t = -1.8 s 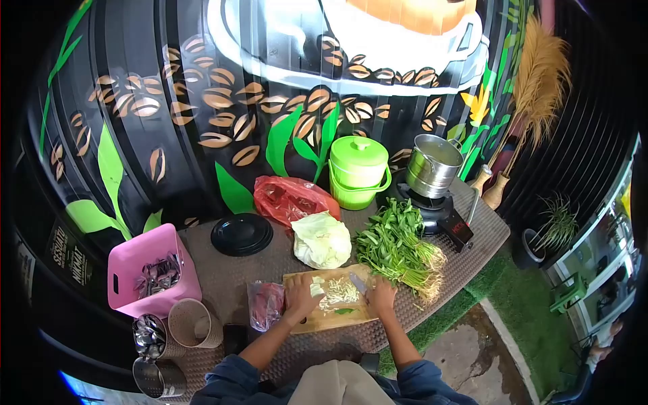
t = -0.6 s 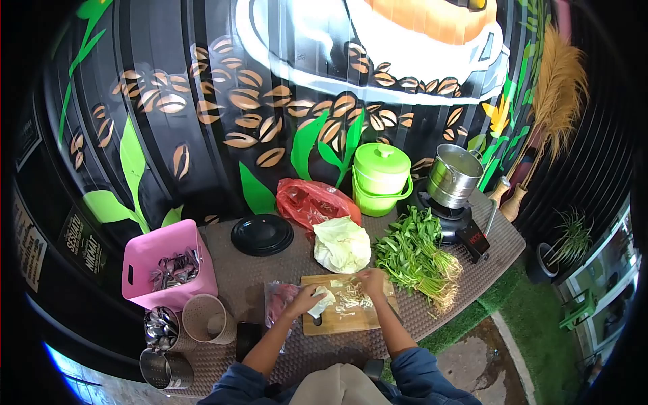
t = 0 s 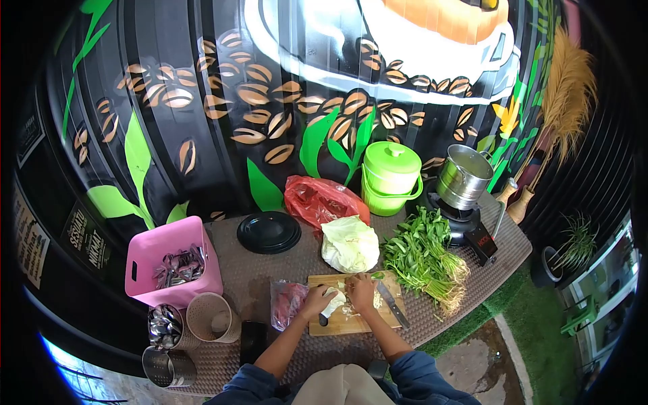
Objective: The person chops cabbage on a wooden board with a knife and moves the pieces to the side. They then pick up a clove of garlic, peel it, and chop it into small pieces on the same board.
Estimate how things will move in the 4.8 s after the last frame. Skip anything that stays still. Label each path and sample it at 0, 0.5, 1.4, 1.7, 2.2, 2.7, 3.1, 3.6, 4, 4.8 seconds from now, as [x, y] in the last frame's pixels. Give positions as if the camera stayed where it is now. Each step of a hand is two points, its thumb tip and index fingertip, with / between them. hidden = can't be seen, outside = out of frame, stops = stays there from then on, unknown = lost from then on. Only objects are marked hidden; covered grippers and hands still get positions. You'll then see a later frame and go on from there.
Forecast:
kitchen knife with black handle: [392, 304] [392, 304] [384, 303] [364, 305] [400, 306] [400, 301] [351, 317] [358, 311] [369, 304] [368, 307]
small piece of cabbage leaf: [333, 302] [346, 299] [333, 298] [330, 297] [315, 305] [321, 288] [329, 301] [331, 298] [331, 299] [325, 301]
left hand: [336, 291]/[331, 290] [351, 301]/[353, 287] [334, 307]/[332, 301] [332, 305]/[329, 299] [352, 302]/[350, 297] [341, 300]/[338, 295] [333, 297]/[332, 293] [332, 298]/[332, 294] [333, 301]/[332, 291] [354, 304]/[353, 299]
right hand: [348, 286]/[348, 283] [357, 298]/[357, 295] [382, 318]/[390, 314] [367, 320]/[372, 316] [401, 317]/[405, 316] [401, 312]/[405, 309] [359, 330]/[362, 325] [365, 325]/[369, 323] [372, 318]/[376, 318] [374, 322]/[377, 319]

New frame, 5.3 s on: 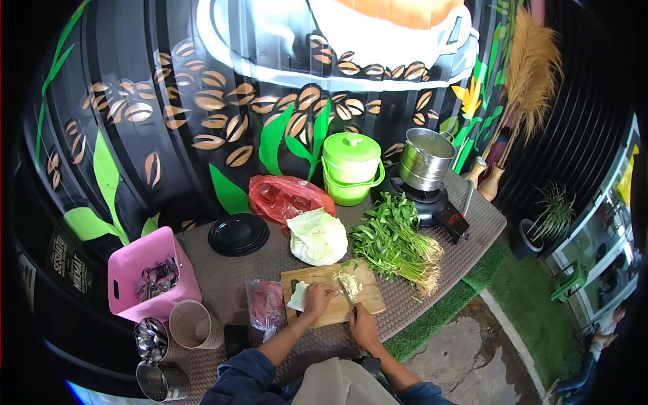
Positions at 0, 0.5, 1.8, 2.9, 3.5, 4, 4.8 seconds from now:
kitchen knife with black handle: [347, 296] [359, 301] [377, 306] [375, 304] [376, 300] [348, 308] [348, 300]
left hand: [336, 293]/[334, 292] [352, 298]/[349, 295] [370, 300]/[369, 298] [370, 302]/[369, 299] [359, 296]/[360, 293] [342, 304]/[341, 300] [341, 303]/[339, 300]
right hand: [353, 314]/[357, 308] [360, 322]/[366, 313] [373, 329]/[379, 325] [373, 325]/[379, 319] [374, 316]/[379, 311] [350, 325]/[356, 322] [351, 317]/[357, 311]

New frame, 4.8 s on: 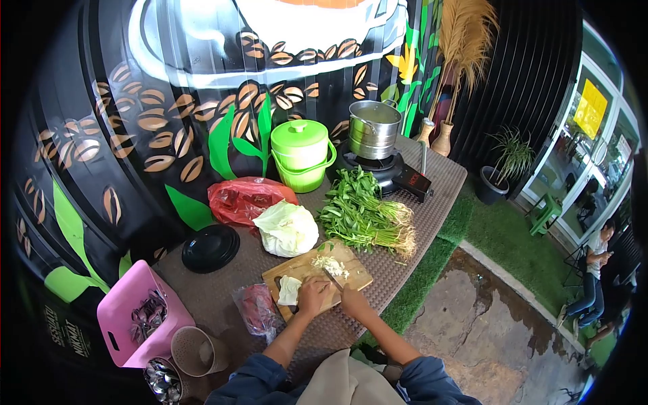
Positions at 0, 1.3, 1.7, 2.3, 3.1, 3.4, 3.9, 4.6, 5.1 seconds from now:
kitchen knife with black handle: [334, 281] [331, 284] [331, 284] [326, 282] [327, 285] [321, 281] stops

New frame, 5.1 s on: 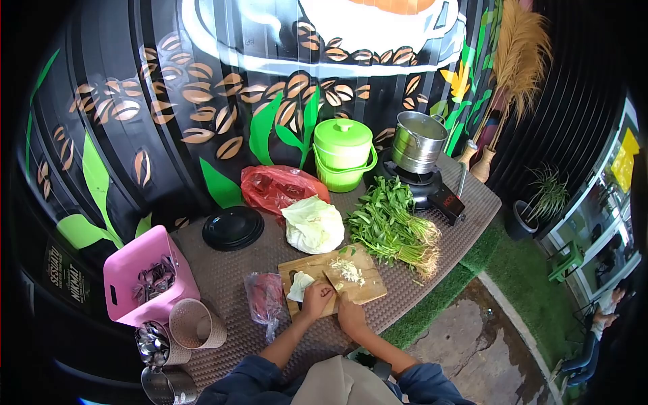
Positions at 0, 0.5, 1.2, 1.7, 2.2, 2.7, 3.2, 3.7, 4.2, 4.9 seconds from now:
kitchen knife with black handle: [332, 286] [334, 286] [352, 272] [366, 271] [362, 275] [351, 280] [352, 274] [346, 274] stops
left hand: [332, 291]/[331, 289] [332, 291]/[330, 289] [313, 287]/[314, 275] [346, 280]/[358, 263] [344, 287]/[347, 272] [343, 282]/[342, 276] [344, 283]/[344, 280] [343, 282]/[343, 278] stops
right hand: [342, 304]/[346, 300] [342, 306]/[347, 300] [358, 287]/[358, 291] [372, 286]/[370, 285] [367, 291]/[369, 290] [353, 300]/[359, 298] [357, 286]/[362, 287] [351, 297]/[357, 288] stops

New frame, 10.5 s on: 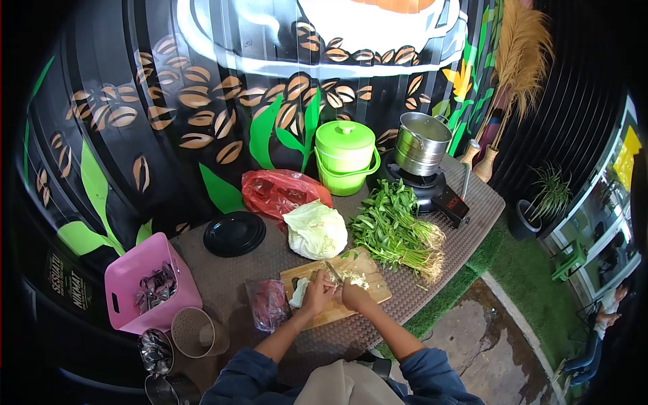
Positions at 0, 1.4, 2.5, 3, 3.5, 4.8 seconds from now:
kitchen knife with black handle: [335, 274] [339, 282] [354, 285] [368, 280] [330, 285] [345, 285]
small piece of cabbage leaf: [300, 293] [300, 293] [307, 289] [329, 295] [311, 294] [316, 293]
left hand: [334, 287]/[328, 279] [332, 291]/[330, 286] [312, 299]/[307, 279] [331, 305]/[333, 283] [316, 302]/[313, 287] [321, 302]/[318, 288]
right hand: [339, 288]/[346, 283] [351, 296]/[353, 296] [359, 303]/[366, 301] [375, 299]/[380, 295] [340, 300]/[346, 297] [352, 301]/[354, 302]

